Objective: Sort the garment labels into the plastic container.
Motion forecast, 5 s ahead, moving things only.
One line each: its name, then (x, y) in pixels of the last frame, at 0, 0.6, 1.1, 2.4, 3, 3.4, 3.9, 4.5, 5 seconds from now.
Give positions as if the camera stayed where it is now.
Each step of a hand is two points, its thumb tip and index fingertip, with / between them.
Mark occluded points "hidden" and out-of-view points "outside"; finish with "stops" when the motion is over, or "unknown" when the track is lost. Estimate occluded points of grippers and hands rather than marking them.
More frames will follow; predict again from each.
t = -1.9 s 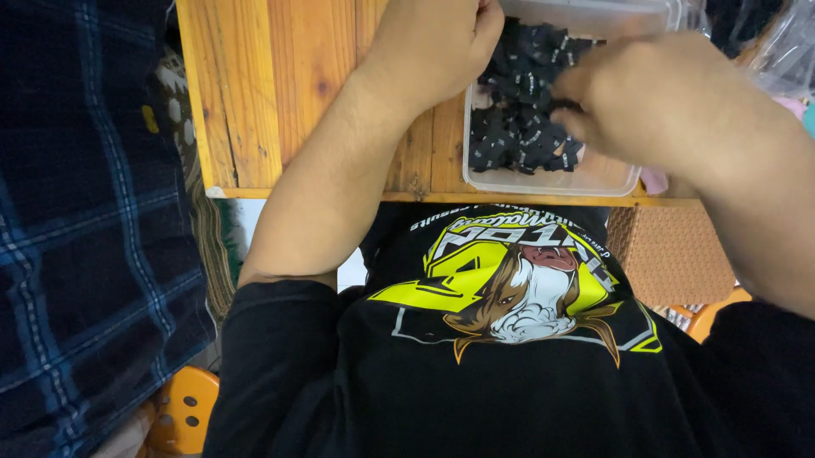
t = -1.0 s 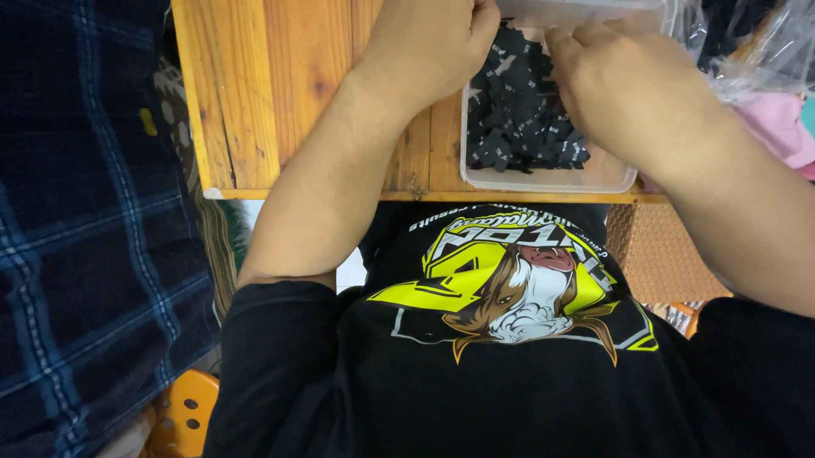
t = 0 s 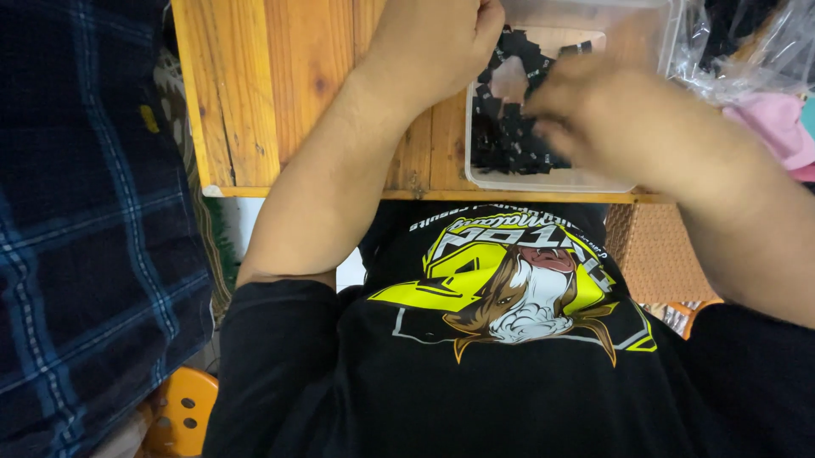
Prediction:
pile of black garment labels: (517, 107) (516, 110) (528, 107) (526, 110) (532, 108) (528, 108) (525, 105) (526, 108) (538, 109)
right hand: (543, 133)/(526, 107) (550, 115)/(520, 74) (561, 67)/(519, 22) (540, 59)/(541, 54) (581, 42)/(553, 35) (548, 84)/(541, 57) (540, 84)/(541, 50) (541, 68)/(536, 61) unknown

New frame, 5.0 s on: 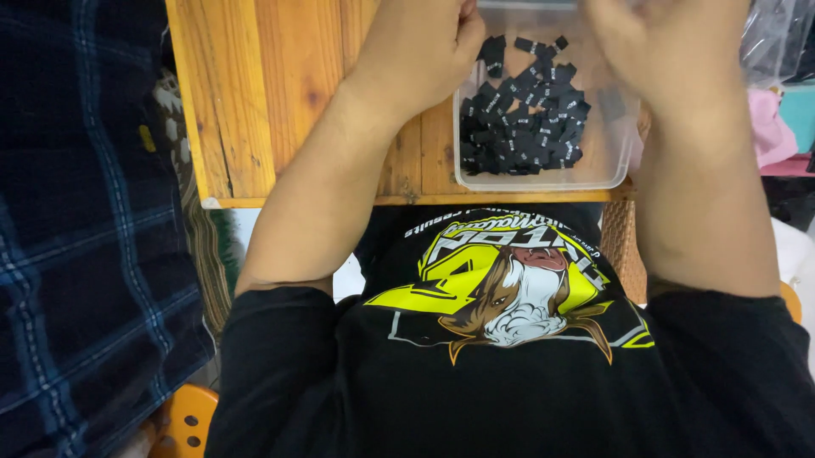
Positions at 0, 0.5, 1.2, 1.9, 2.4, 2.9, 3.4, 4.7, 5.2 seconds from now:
pile of black garment labels: (522, 117) (522, 117) (513, 119) (522, 119) (522, 119) (522, 119) (513, 120) (506, 109) (504, 105)

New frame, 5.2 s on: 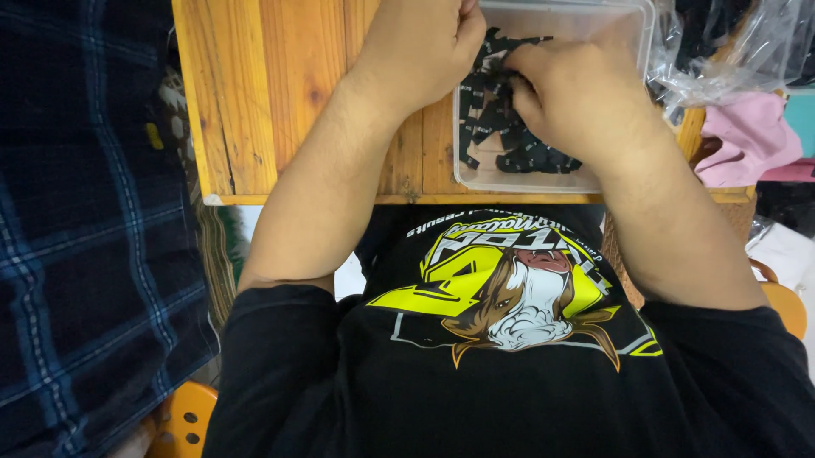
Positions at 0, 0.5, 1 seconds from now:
right hand: (524, 83)/(522, 74) (541, 73)/(526, 46) (509, 97)/(531, 77)

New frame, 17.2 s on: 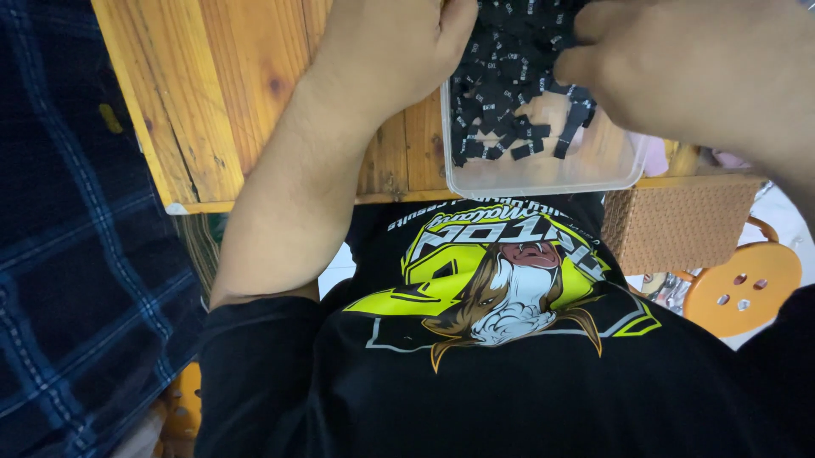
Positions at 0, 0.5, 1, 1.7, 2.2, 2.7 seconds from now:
clear plastic container: hidden hidden (587, 78) (572, 70) stops
pile of black garment labels: (516, 74) (515, 78) (583, 73) (562, 41) (564, 39) (567, 45)
right hand: (692, 59)/(635, 83) (606, 65)/(521, 60) (724, 60)/(717, 42) (614, 178)/(603, 153) (621, 179)/(614, 154) (623, 179)/(615, 156)

